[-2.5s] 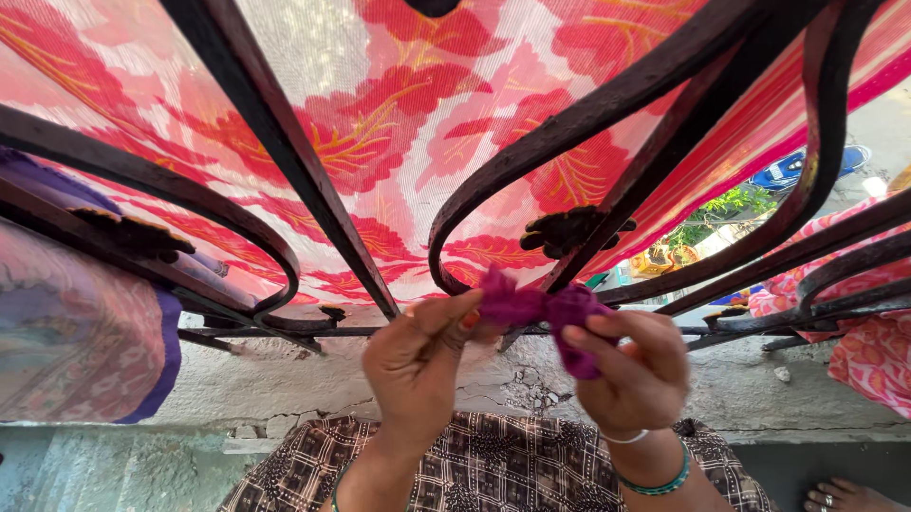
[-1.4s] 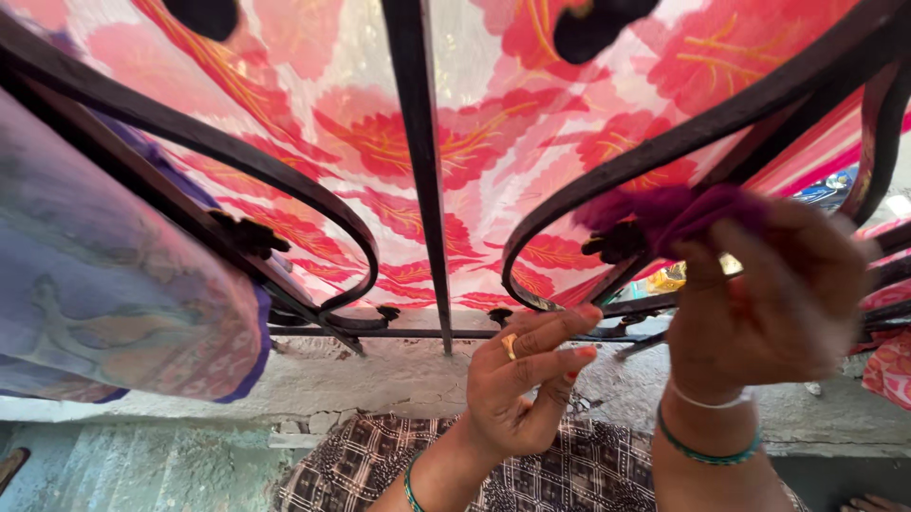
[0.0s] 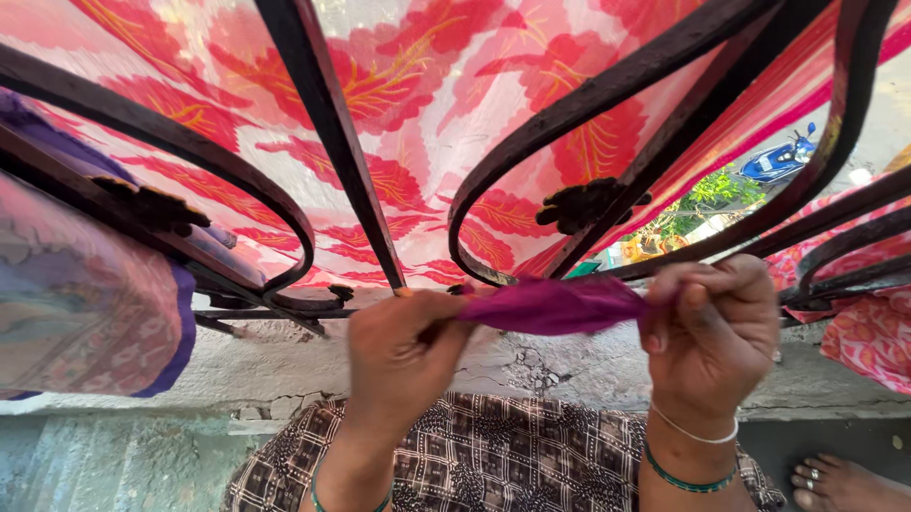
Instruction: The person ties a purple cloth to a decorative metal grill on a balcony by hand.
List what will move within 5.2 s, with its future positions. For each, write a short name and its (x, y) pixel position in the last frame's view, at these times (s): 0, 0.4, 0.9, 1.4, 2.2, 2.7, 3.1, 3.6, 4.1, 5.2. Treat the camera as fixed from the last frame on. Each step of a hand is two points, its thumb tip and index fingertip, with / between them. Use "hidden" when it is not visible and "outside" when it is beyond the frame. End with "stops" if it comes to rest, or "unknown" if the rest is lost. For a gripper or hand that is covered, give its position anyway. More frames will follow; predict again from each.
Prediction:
small purple cloth: (558, 306) (543, 298) (563, 288) (546, 287) (686, 160) (604, 236) (599, 251) (600, 261) (557, 293) (517, 247)
left hand: (477, 314)/(474, 304) (515, 320)/(509, 282) (554, 339)/(549, 288) (527, 317)/(532, 281) (520, 318)/(545, 303) (522, 317)/(544, 293) (557, 335)/(568, 290) (565, 345)/(573, 283) (485, 354)/(497, 344) (468, 308)/(417, 218)
right hand: (699, 286)/(700, 287) (601, 293)/(624, 292) (593, 303)/(611, 311) (542, 319)/(577, 281) (680, 182)/(712, 186) (598, 289)/(604, 284) (572, 306)/(580, 296) (572, 310)/(579, 297) (518, 349)/(514, 338) (476, 281)/(486, 240)

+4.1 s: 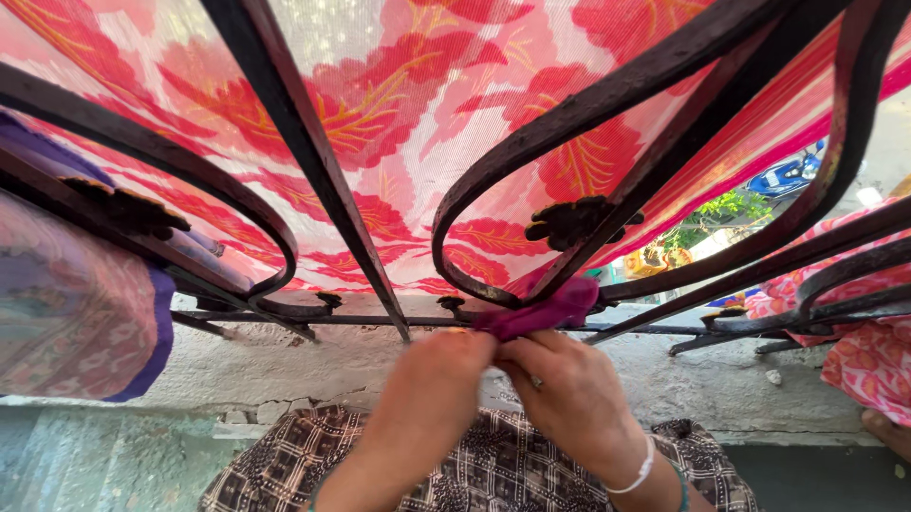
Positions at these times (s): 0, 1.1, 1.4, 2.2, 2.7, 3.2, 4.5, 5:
small purple cloth: (548, 309) (508, 261) (461, 209) (461, 252) (749, 210) (723, 247) (759, 180) (614, 310)
left hand: (472, 366)/(485, 356) (455, 319)/(408, 228) (452, 371)/(417, 283) (441, 324)/(442, 310) (491, 352)/(506, 352) (527, 363)/(539, 351) (539, 342)/(562, 311) (576, 365)/(516, 240)
right hand: (506, 363)/(503, 351) (467, 292)/(478, 252) (470, 248)/(461, 238) (479, 292)/(483, 268) (819, 224)/(833, 175) (797, 200)/(771, 213) (810, 147)/(807, 137) (668, 296)/(645, 281)

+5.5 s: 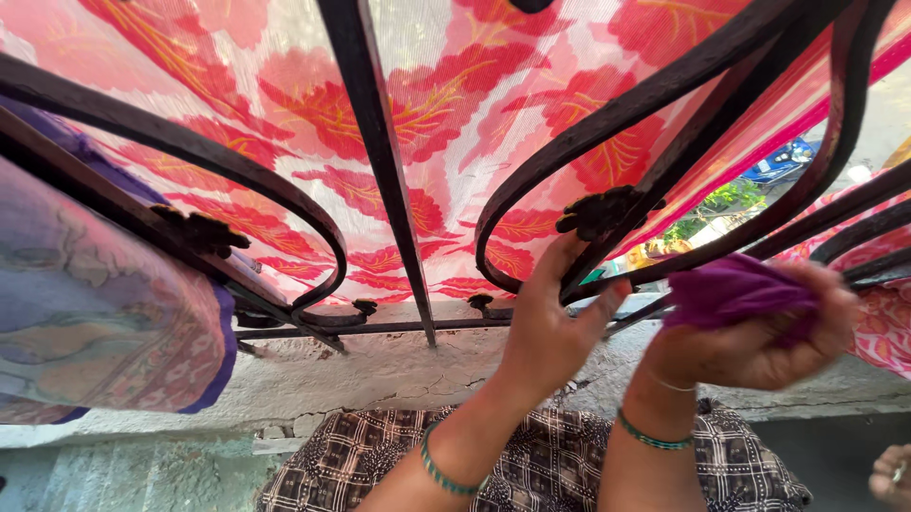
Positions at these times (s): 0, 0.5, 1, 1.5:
small purple cloth: (737, 294) (825, 186) (816, 137) (789, 161)
left hand: (635, 290)/(597, 223) (598, 231)/(599, 227) (567, 207)/(556, 221) (573, 199)/(563, 207)
right hand: (775, 293)/(820, 274) (900, 174)/(843, 156) (897, 109)/(836, 96) (874, 127)/(820, 111)

